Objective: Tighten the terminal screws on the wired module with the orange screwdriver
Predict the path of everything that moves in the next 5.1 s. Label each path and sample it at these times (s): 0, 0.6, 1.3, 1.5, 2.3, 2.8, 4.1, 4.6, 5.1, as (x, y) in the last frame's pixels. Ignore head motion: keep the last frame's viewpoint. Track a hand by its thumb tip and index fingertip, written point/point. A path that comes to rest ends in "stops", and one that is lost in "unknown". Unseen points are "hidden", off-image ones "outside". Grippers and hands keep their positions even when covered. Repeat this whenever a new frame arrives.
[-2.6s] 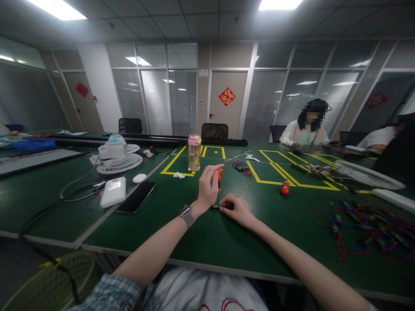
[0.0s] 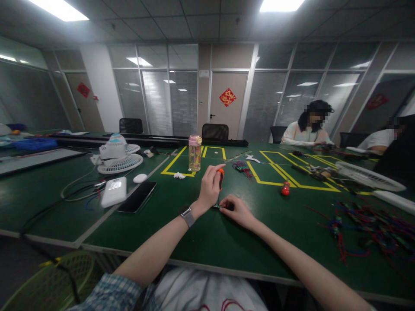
left hand: (219, 172)/(225, 167) (226, 176)/(228, 170) (224, 175)/(227, 169) stops

